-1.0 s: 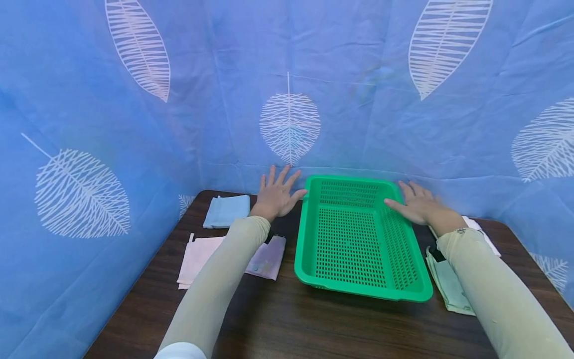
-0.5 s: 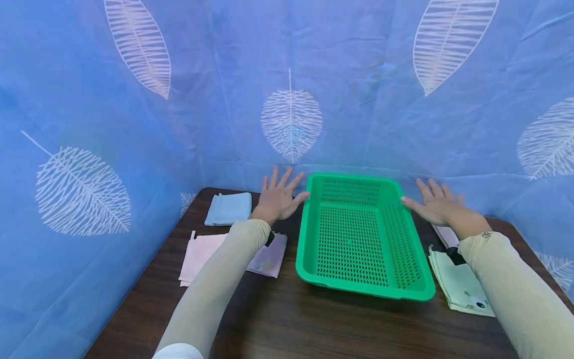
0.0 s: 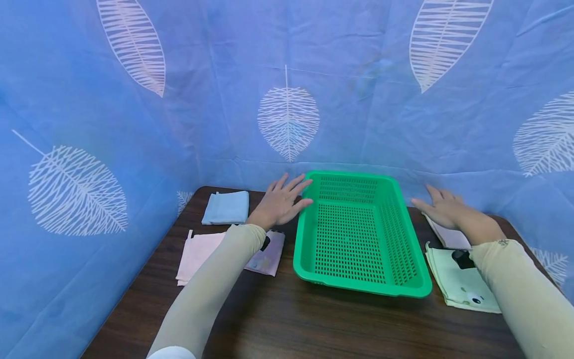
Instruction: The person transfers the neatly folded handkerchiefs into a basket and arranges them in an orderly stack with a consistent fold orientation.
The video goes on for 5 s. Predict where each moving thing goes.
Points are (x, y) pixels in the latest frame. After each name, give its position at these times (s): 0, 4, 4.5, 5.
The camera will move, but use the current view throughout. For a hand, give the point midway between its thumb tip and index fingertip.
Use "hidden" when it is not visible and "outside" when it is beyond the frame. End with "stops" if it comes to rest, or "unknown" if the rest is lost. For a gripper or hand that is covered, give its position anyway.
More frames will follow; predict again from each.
light green folded handkerchief: (460, 279) (460, 267) (460, 261) (461, 243)
right hand: (428, 191) (485, 266) (481, 257) (480, 242)

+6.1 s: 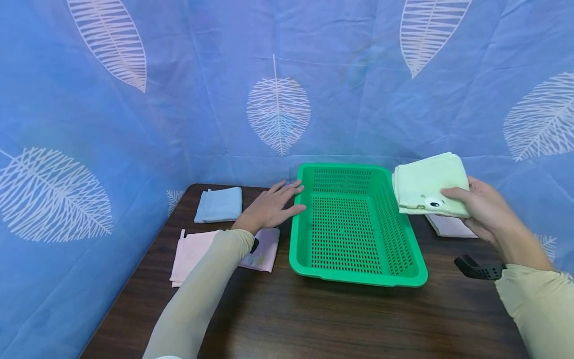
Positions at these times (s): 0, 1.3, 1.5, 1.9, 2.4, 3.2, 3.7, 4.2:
light green folded handkerchief: hidden (362, 174) (354, 179) (343, 188) (337, 193) (339, 204) stops

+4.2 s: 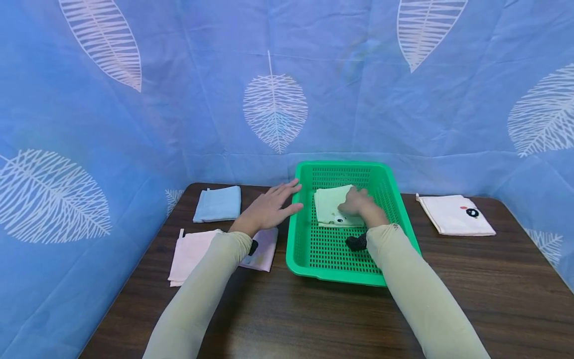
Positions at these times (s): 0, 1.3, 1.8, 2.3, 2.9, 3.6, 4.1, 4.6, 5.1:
right hand: (353, 196) (341, 172) (357, 168) (383, 163) (425, 165) (450, 176) (464, 189) (470, 207) (468, 211)

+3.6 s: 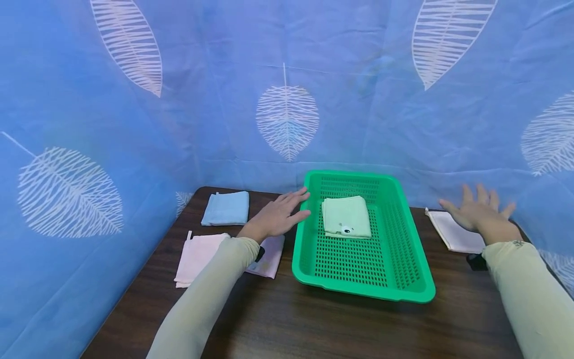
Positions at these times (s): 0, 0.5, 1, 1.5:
right hand: (461, 191) (475, 205) (481, 223) (479, 227)

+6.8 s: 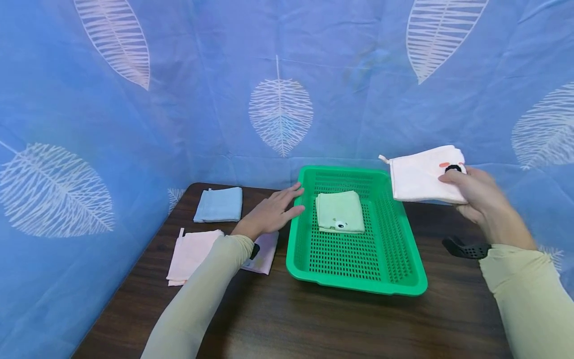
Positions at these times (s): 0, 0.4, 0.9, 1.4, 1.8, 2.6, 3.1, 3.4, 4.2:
pale pink handkerchief with black patch: hidden (398, 172) (373, 172) (355, 173) (348, 176) (341, 189) (338, 195) (336, 200) (340, 207)

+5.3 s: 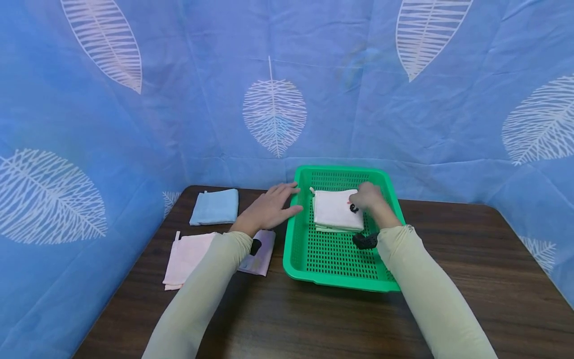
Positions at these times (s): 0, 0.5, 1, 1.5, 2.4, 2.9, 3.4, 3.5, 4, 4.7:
left hand: (308, 198) (306, 193) (301, 170) (302, 166) (290, 174) (285, 180) (278, 191) (276, 194) (269, 211) (260, 238)
right hand: (361, 200) (365, 178) (376, 166) (384, 169) (387, 193) (390, 195) stops

